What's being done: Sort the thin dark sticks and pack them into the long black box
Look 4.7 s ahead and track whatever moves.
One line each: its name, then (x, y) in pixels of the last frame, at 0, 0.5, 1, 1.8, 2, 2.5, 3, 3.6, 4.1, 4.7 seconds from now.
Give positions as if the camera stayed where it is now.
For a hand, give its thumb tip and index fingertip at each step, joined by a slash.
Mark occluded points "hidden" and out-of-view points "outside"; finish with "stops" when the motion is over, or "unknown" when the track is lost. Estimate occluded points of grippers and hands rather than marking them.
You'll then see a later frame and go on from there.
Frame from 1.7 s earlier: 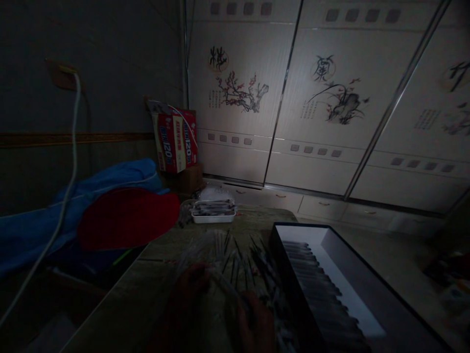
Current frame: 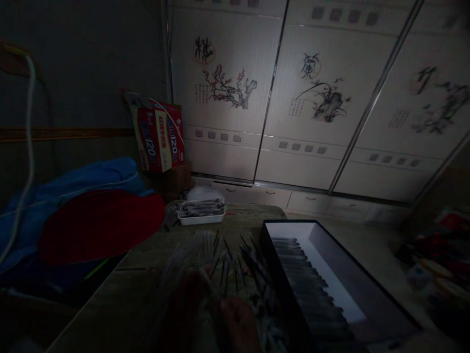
clear plastic sleeve with dark sticks: (211, 287) (309, 261) hidden hidden hidden hidden hidden hidden hidden hidden
clear plastic sleeve with dark sticks: hidden hidden hidden hidden hidden hidden (194, 282) (204, 295) (203, 294) (200, 282)
right hand: (226, 301)/(219, 313) (319, 269)/(311, 265) unknown

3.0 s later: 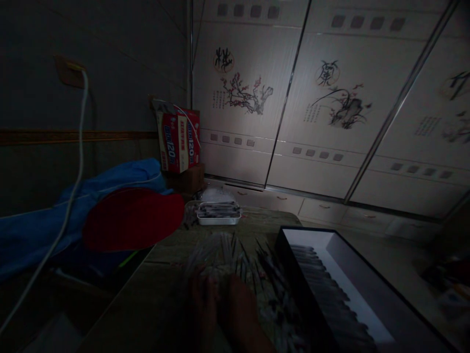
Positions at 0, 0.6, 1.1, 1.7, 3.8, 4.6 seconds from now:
clear plastic sleeve with dark sticks: (216, 279) (225, 293) (223, 292) (221, 279) stops
left hand: (209, 275)/(206, 269) (227, 278)/(225, 282) (221, 273)/(223, 281) (222, 276)/(220, 276) (227, 279)/(223, 278) (228, 278)/(228, 278)
right hand: (222, 291)/(225, 286) (259, 279)/(254, 279) (275, 275)/(267, 273) (260, 307)/(256, 301) (268, 276)/(258, 277) (253, 295)/(250, 289)

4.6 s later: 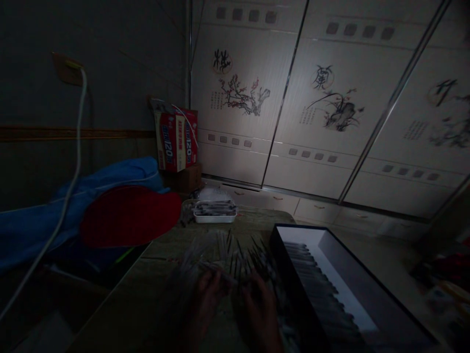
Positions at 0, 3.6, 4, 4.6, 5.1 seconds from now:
clear plastic sleeve with dark sticks: (219, 274) (234, 276) (247, 271) (264, 265) (263, 265)

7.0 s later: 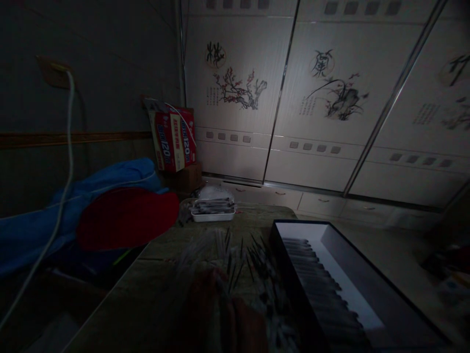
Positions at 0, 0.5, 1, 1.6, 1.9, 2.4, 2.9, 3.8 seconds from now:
clear plastic sleeve with dark sticks: (223, 296) (223, 298) (275, 255) (320, 279) (318, 279) hidden hidden hidden
right hand: (229, 309)/(224, 314) (232, 301)/(229, 322) (285, 281)/(277, 271) (341, 290)/(330, 293) (335, 293)/(322, 288) (325, 268)/(318, 260) unknown

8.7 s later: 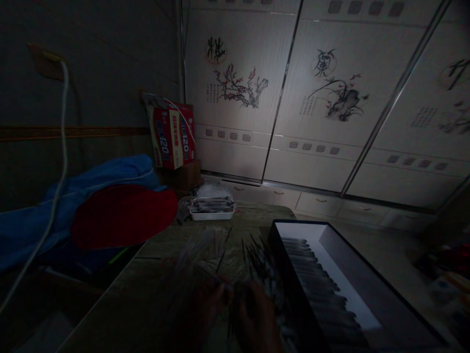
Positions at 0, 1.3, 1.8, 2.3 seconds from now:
thin dark stick: (231, 316) (229, 316) (235, 301) (234, 292)

